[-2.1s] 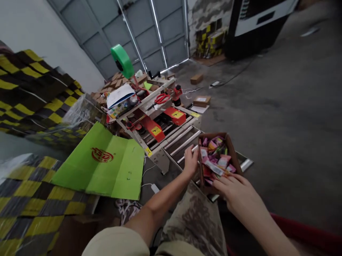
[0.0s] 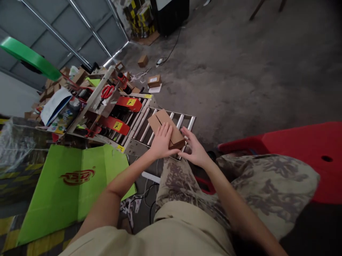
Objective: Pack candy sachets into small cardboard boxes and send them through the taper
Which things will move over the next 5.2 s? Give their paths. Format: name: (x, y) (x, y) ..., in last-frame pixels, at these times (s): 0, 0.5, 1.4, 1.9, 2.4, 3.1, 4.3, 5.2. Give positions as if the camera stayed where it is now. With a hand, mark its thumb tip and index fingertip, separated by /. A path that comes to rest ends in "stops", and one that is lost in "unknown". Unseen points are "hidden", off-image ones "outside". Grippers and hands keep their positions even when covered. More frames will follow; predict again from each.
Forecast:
small cardboard box of candy: (166, 129) (129, 113) hidden hidden hidden hidden hidden hidden
small cardboard box of candy: hidden hidden hidden hidden (203, 134) (168, 130) (171, 125) (172, 129)
left hand: (181, 151)/(173, 126) (136, 112)/(124, 106) outside outside (170, 132)/(183, 136) (158, 137)/(166, 137) (161, 138)/(160, 137) (167, 118)/(162, 122)
right hand: (178, 150)/(183, 127) (227, 156)/(234, 143) unknown

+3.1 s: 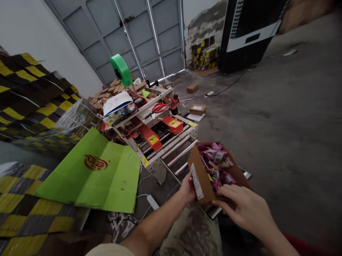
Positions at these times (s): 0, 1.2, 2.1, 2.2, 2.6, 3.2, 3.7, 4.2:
small cardboard box of candy: (215, 173) (220, 169) (222, 175) (223, 178) (220, 175) (220, 173) (220, 177) (222, 183)
left hand: (192, 171)/(202, 176) (196, 174)/(194, 171) (219, 159)/(209, 159) (218, 160)/(210, 158) (213, 154)/(211, 157) (214, 142)/(213, 147) (217, 146)/(213, 151) (215, 144)/(213, 147)
right hand: (217, 196)/(219, 197) (210, 193)/(213, 188) (204, 183)/(198, 172) (210, 180)/(200, 173) (208, 174)/(213, 160) (210, 175)/(215, 160) (206, 170)/(203, 163) (246, 176)/(238, 163)

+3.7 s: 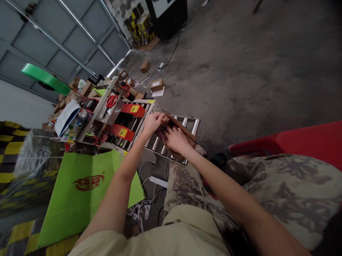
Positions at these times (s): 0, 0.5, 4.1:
right hand: (164, 136)/(163, 131) (177, 126)/(172, 119) (182, 158)/(181, 160)

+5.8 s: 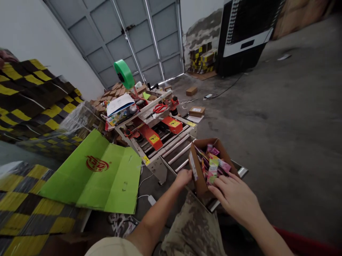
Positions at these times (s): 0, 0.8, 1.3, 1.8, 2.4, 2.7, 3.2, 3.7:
small cardboard box of candy: (212, 169) (209, 169) (212, 171) (211, 170) (207, 166) (207, 167) (166, 131) hidden
left hand: (193, 167)/(194, 171) (205, 150)/(202, 152) (205, 145)/(200, 151) (200, 143)/(200, 143) (220, 187)/(222, 166) (223, 193)/(218, 163) (182, 136)/(177, 125) (223, 223)/(224, 202)
right hand: (208, 185)/(212, 188) (202, 168)/(202, 168) (199, 169)/(196, 167) (218, 170)/(218, 157) (205, 187)/(213, 167) (250, 192)/(252, 181) (265, 221)/(262, 213) outside/(285, 255)

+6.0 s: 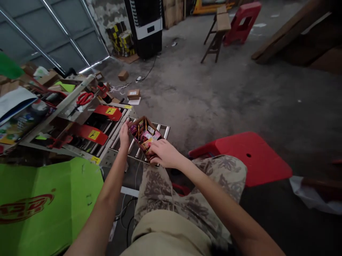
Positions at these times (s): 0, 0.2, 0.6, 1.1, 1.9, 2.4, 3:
small cardboard box of candy: (146, 137) (147, 138) (148, 142) (150, 144) (148, 143) (104, 123) hidden
right hand: (150, 158)/(149, 152) (140, 146)/(139, 133) (139, 145)/(139, 136) (152, 137)/(150, 128) (172, 143)/(172, 137) (186, 158)/(186, 155) (187, 165)/(186, 164)

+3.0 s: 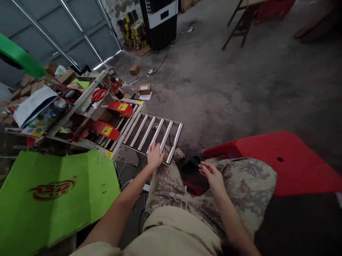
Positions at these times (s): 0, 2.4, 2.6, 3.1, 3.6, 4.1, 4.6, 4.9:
small cardboard box of candy: hidden (166, 137) (165, 136) (162, 135) (160, 138) (162, 141) (163, 141) (163, 144)
left hand: (165, 153)/(161, 144) (153, 138)/(161, 139) (149, 139)/(158, 141) (144, 132)/(142, 129) (147, 120)/(148, 117) (158, 123)/(155, 130) (156, 121)/(156, 123) (146, 120)/(150, 117)
right hand: (203, 166)/(202, 165) (173, 154)/(167, 156) (160, 155)/(165, 152) (159, 145)/(164, 146) (151, 142)/(149, 136) (154, 140)/(151, 138) (165, 135)/(162, 126) (151, 154)/(152, 140)

